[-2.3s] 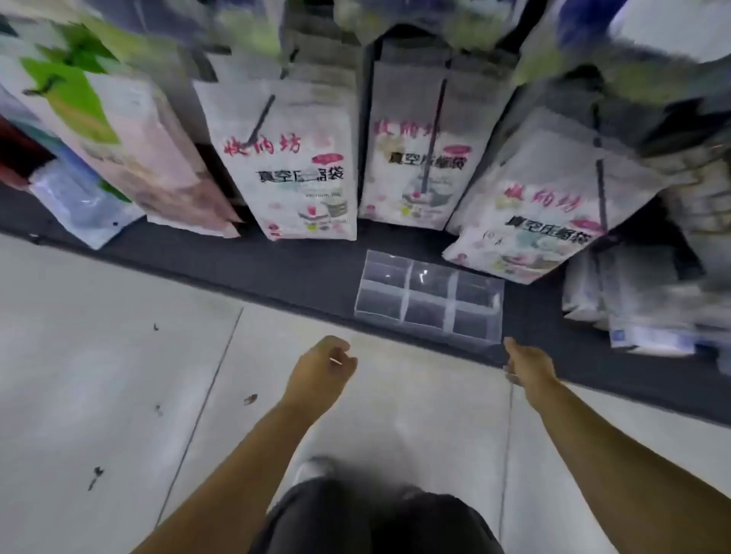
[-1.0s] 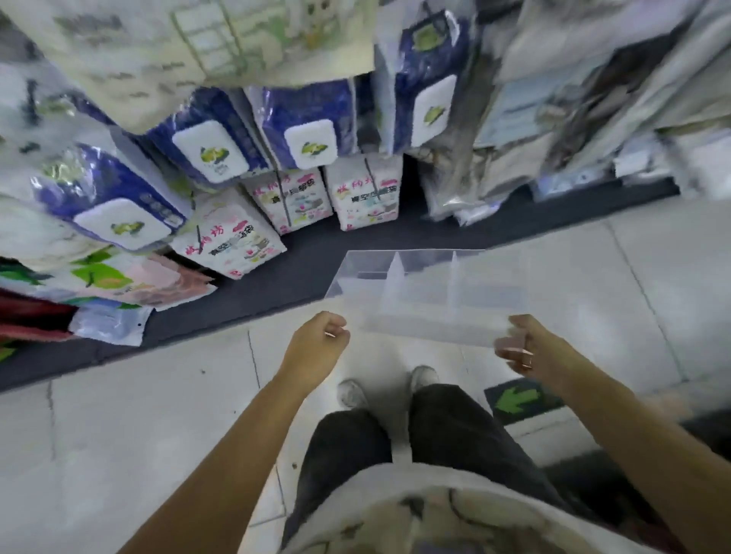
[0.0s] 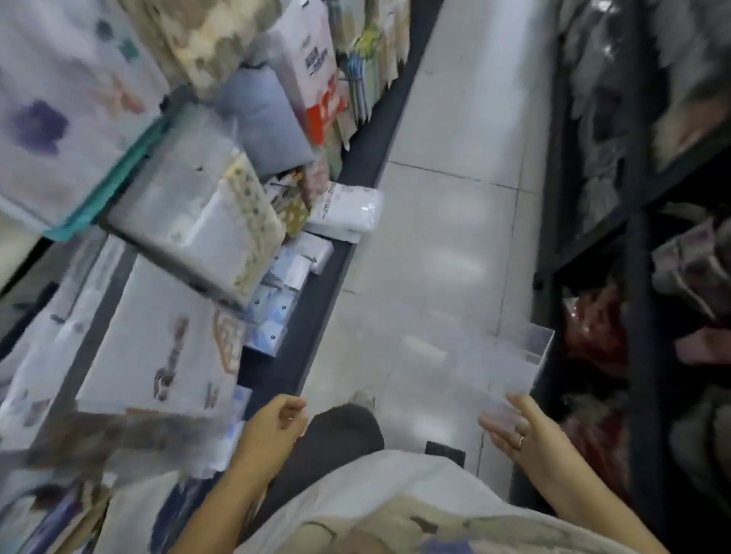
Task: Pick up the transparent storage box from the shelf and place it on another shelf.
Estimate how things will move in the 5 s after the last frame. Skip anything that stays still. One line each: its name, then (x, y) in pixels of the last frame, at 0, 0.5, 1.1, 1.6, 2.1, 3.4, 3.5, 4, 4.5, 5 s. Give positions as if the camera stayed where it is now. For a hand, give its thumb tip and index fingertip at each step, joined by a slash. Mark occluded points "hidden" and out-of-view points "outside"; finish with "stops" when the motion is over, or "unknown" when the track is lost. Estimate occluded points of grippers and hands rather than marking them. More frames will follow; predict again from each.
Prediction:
clear compartmented storage box: (451, 355) (552, 149) outside outside outside outside outside outside outside outside
left hand: (304, 416)/(308, 408) (455, 129)/(457, 125) (460, 27)/(462, 22) outside outside outside outside outside outside outside
right hand: (503, 394)/(501, 398) (583, 194)/(578, 198) (583, 9)/(579, 18) outside outside outside outside outside outside outside

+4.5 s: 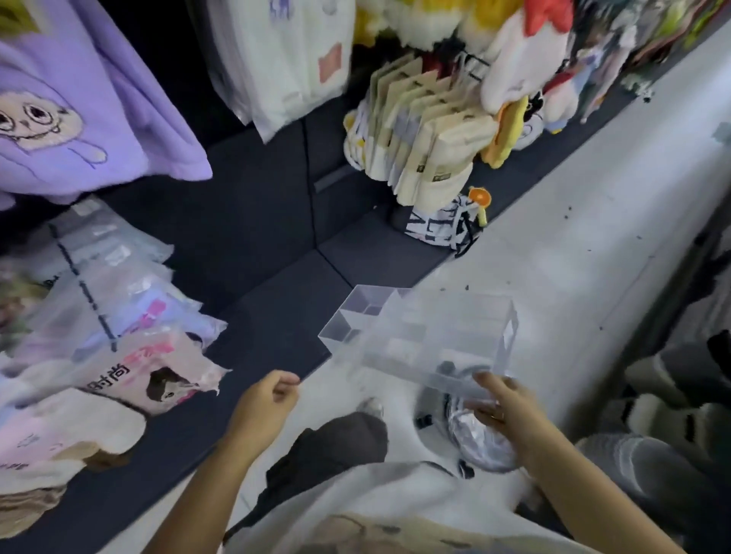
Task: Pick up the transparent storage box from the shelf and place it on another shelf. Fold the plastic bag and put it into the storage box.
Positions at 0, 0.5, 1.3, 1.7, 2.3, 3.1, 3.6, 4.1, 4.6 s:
clear compartmented storage box: (420, 336) (397, 260) (345, 278) (346, 281) (345, 279) (331, 264) stops
left hand: (296, 389)/(301, 383) (335, 316)/(336, 310) (377, 313)/(361, 311) (380, 320)/(362, 314) (382, 322)/(363, 314) (382, 329)/(365, 322) (398, 332)/(385, 336) (372, 328)/(378, 336) (395, 319)/(397, 323)
right hand: (472, 374)/(474, 381) (440, 265)/(447, 275) (380, 264)/(378, 266) (383, 266)/(384, 260) (358, 305)/(349, 285) (387, 327)/(387, 324) (399, 321)/(406, 321) (408, 299)/(408, 304) (417, 296)/(425, 295)

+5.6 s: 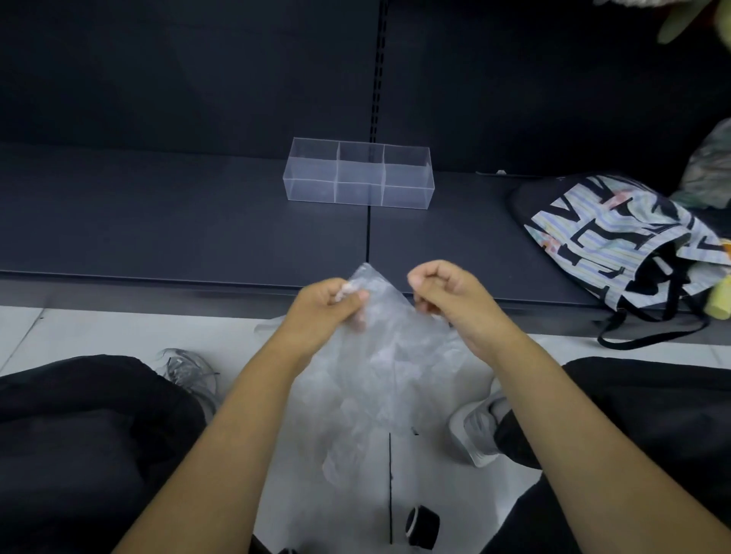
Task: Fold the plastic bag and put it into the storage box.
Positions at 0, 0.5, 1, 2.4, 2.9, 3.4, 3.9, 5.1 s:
translucent plastic bag: (383, 337) (352, 327) (313, 333) (340, 275) (351, 271) (378, 259) (394, 266) (387, 258)
left hand: (368, 290)/(364, 310) (311, 266)/(325, 272) (274, 264)/(285, 269) (285, 234)/(292, 241) (294, 240)/(298, 251) (402, 202)/(402, 213) (386, 187)/(386, 201) (407, 200)/(410, 222)
right hand: (410, 280)/(407, 283) (357, 318)/(360, 321) (398, 295)/(394, 260) (404, 265)/(403, 261) (458, 228)/(458, 233) (424, 212)/(424, 203) (408, 222)/(398, 241) (425, 195)/(433, 198)

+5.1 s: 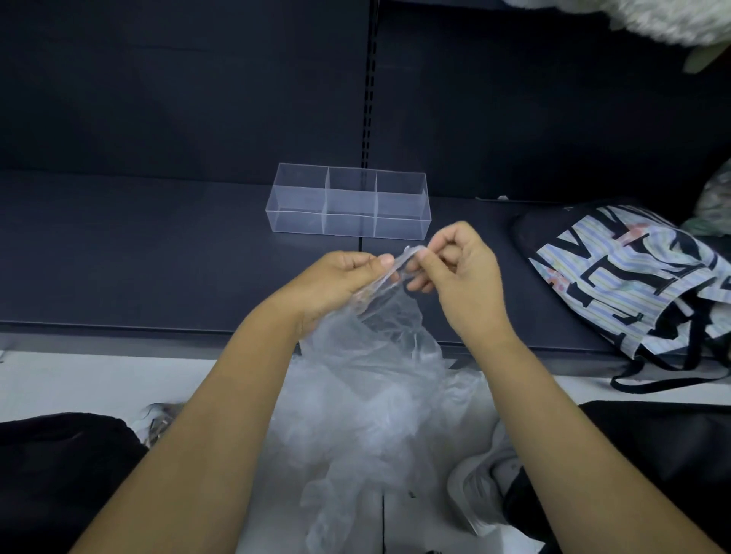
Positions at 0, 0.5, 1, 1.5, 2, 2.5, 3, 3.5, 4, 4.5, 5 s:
translucent plastic bag: (375, 326) (371, 325) (365, 328) (370, 325) (377, 315) (352, 295) (353, 293) (360, 289) (362, 287) (358, 294) (353, 287)
left hand: (397, 261)/(402, 281) (397, 257)/(402, 247) (409, 262)/(417, 253) (369, 294)/(357, 298) (323, 287)/(325, 292) (301, 272)/(298, 284) (312, 324)/(311, 332) (307, 310)/(307, 318) (312, 325)/(313, 332) (309, 336)/(307, 341) (327, 294)/(315, 274)
right hand: (419, 250)/(428, 255) (402, 253)/(402, 245) (404, 257)/(405, 246) (470, 235)/(457, 232) (453, 260)/(449, 260) (444, 262)/(440, 271) (406, 331)/(409, 337) (444, 300)/(437, 310) (464, 308)/(468, 320) (475, 332)/(473, 324) (345, 311)/(350, 287)

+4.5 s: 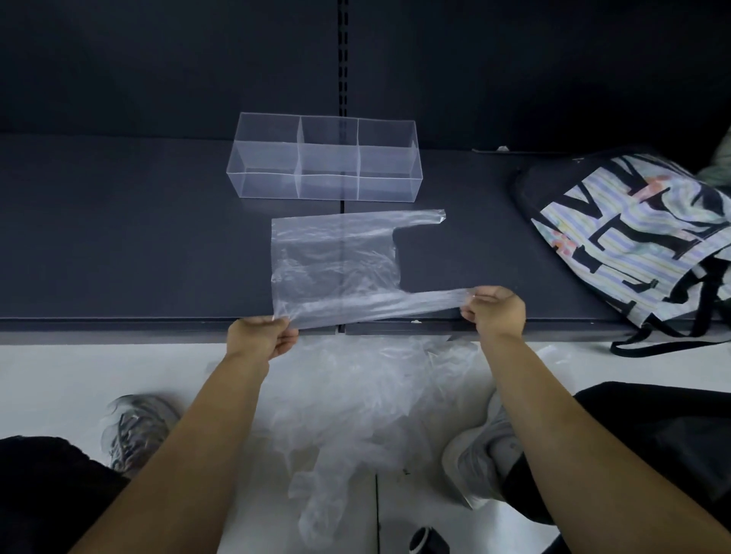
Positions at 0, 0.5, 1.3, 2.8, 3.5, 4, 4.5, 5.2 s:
translucent plastic bag: (342, 268) (335, 261) (336, 272) (328, 253) (334, 253) (322, 251) (327, 251) (341, 266)
left hand: (288, 318)/(287, 324) (305, 271)/(291, 248) (312, 249)/(293, 221) (256, 240)/(258, 244) (310, 259)/(296, 229) (309, 272)/(290, 232) (288, 278)/(282, 247) (318, 319)/(331, 310)
right hand: (472, 305)/(470, 296) (327, 289)/(332, 260) (348, 241)/(365, 212) (436, 232)/(436, 241) (434, 224)/(436, 223) (333, 256)/(341, 225) (381, 287)/(383, 272) (366, 318)/(360, 261)

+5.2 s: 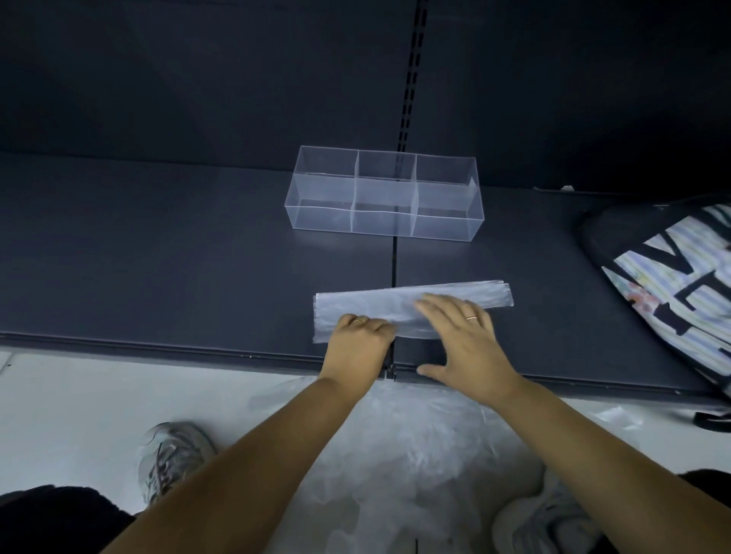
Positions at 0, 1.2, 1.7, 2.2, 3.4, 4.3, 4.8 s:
translucent plastic bag: (394, 308) (396, 307) (400, 306) (409, 325) (415, 325) (420, 326) (407, 306)
left hand: (366, 363)/(382, 355) (388, 341)/(378, 302) (390, 342)/(377, 301) (483, 393)/(462, 329) (508, 394)/(486, 337) (507, 387)/(473, 323) (431, 311)/(444, 326)
right hand: (418, 367)/(415, 305) (395, 321)/(401, 288) (485, 291)/(487, 292) (501, 370)/(502, 366) (503, 352)/(498, 371) (514, 353)/(518, 348) (458, 321)/(449, 306)

